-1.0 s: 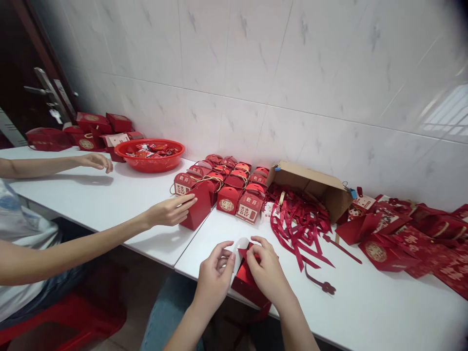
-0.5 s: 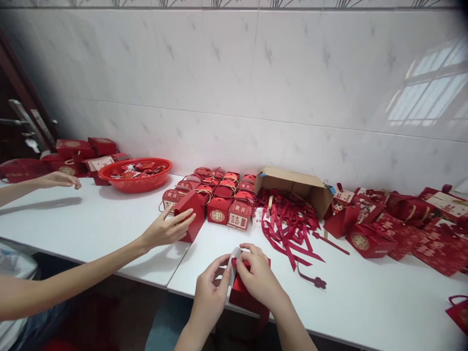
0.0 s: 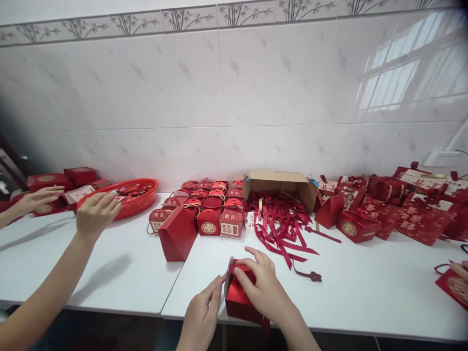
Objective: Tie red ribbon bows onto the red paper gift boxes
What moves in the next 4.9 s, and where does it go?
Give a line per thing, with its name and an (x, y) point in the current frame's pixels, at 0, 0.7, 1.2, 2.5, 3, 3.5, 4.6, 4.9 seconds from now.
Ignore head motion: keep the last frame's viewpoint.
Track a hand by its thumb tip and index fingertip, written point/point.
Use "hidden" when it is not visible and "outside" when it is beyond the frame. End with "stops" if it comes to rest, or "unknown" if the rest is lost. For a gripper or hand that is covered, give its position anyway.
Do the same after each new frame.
square shiny red gift box: (243, 294) (244, 286) (247, 286) (247, 286) (247, 286) (249, 287) (251, 299) (249, 301)
red satin ribbon: (265, 325) (245, 276) (250, 278) (252, 277) (256, 276) (255, 274) (252, 276) (251, 277)
left hand: (219, 284)/(226, 274) (206, 294)/(205, 283) (214, 307)/(205, 287) (205, 306)/(209, 300) (215, 276)/(219, 265) (217, 250)/(219, 245) (238, 224)/(240, 212) (241, 226)/(246, 216)
right hand: (240, 269)/(235, 268) (265, 292)/(262, 288) (276, 281)/(277, 284) (291, 294)/(293, 310) (280, 294)/(273, 284) (303, 264)/(301, 267) (280, 225)/(280, 224) (278, 226)/(278, 226)

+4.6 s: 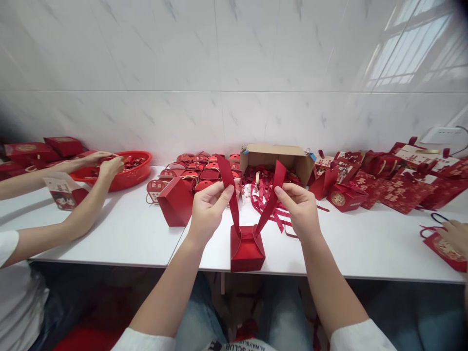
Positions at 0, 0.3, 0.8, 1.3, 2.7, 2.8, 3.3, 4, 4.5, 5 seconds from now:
red satin ribbon: (247, 232) (247, 232) (247, 234) (254, 233) (251, 236) (252, 242) stops
left hand: (235, 187)/(237, 178) (238, 189)/(242, 181) (242, 190)/(245, 198) (244, 186)/(248, 196) (197, 245)/(193, 229) (193, 261)/(190, 249) (240, 237)/(237, 231) (246, 241)/(234, 250) (238, 237)/(224, 250) (236, 237)/(231, 231)
right hand: (276, 190)/(276, 189) (273, 190)/(274, 191) (277, 189)/(273, 188) (268, 185)/(267, 185) (308, 237)/(302, 232) (311, 248)/(307, 245) (273, 237)/(270, 226) (269, 237)/(275, 252) (274, 239)/(280, 256) (276, 242)/(270, 251)

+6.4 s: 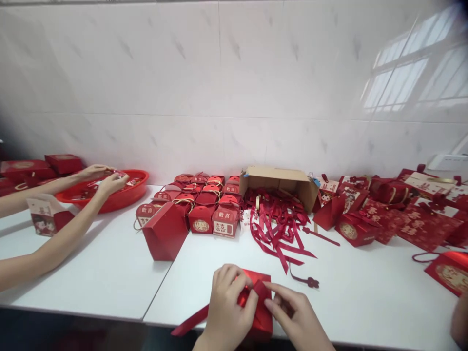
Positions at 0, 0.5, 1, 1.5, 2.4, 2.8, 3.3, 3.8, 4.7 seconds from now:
square shiny red gift box: (256, 304) (253, 301) (252, 302) (254, 303) (256, 306) (257, 309) (255, 316) stops
red satin ribbon: (260, 292) (256, 289) (254, 290) (253, 285) (255, 290) (256, 292) (274, 273) (261, 289) (258, 286)
left hand: (247, 286)/(250, 292) (246, 288)/(250, 293) (244, 283)/(247, 289) (235, 277)/(233, 273) (240, 285)/(225, 299) (237, 285)/(229, 300) (268, 274)/(273, 258) (251, 285)/(250, 290) (250, 292)/(252, 279)
right hand: (266, 298)/(259, 288) (259, 295)/(251, 288) (259, 295)/(252, 297) (261, 287)/(254, 290) (263, 282)/(257, 285) (261, 281)/(257, 286) (258, 297)/(254, 303) (267, 289)/(268, 284) (262, 295)/(258, 296)

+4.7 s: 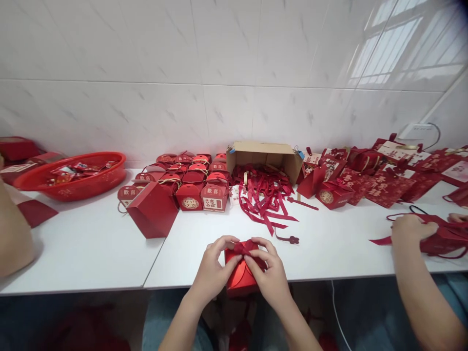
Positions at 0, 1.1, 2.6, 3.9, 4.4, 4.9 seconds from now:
red satin ribbon: (244, 250) (246, 253) (252, 274) stops
left hand: (237, 255)/(239, 245) (238, 259)/(240, 259) (238, 257)/(244, 261) (244, 262)/(245, 263) (242, 261)/(242, 261) (234, 272)/(242, 269)
right hand: (248, 256)/(244, 257) (246, 262)/(238, 266) (258, 258)/(239, 268) (255, 261)/(246, 272) (258, 259)/(245, 263) (260, 264)/(244, 269)

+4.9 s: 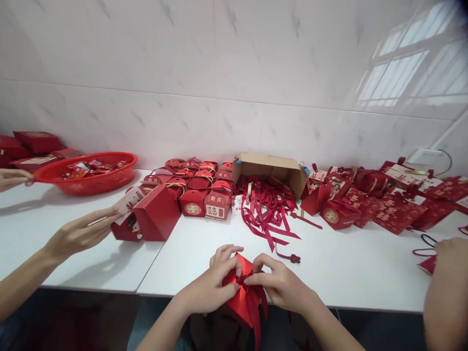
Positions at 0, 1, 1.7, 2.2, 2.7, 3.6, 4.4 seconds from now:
red satin ribbon: (249, 292) (251, 286) (252, 278) (255, 273) (258, 273) (256, 271) (249, 267)
left hand: (232, 286)/(240, 283) (239, 274)/(240, 278) (244, 265)/(238, 275) (247, 267)/(239, 278) (248, 270)/(237, 278) (251, 269)/(236, 279) (230, 240)/(237, 265)
right hand: (259, 280)/(243, 284) (261, 280)/(242, 285) (259, 269)/(256, 261) (260, 259)/(264, 258) (264, 256)/(269, 253) (265, 253)/(276, 259) (274, 251)/(276, 250)

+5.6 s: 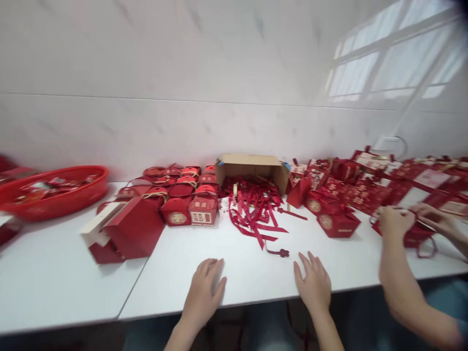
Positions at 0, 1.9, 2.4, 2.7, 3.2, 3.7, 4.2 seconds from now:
wedge-shaped plain red gift box: (136, 228) (136, 228) (136, 228) (133, 232) (165, 245) (226, 279) (204, 285)
left hand: (222, 278)/(224, 263) (238, 252)/(241, 239) unknown
right hand: (295, 264)/(299, 255) (221, 222)/(226, 214) unknown

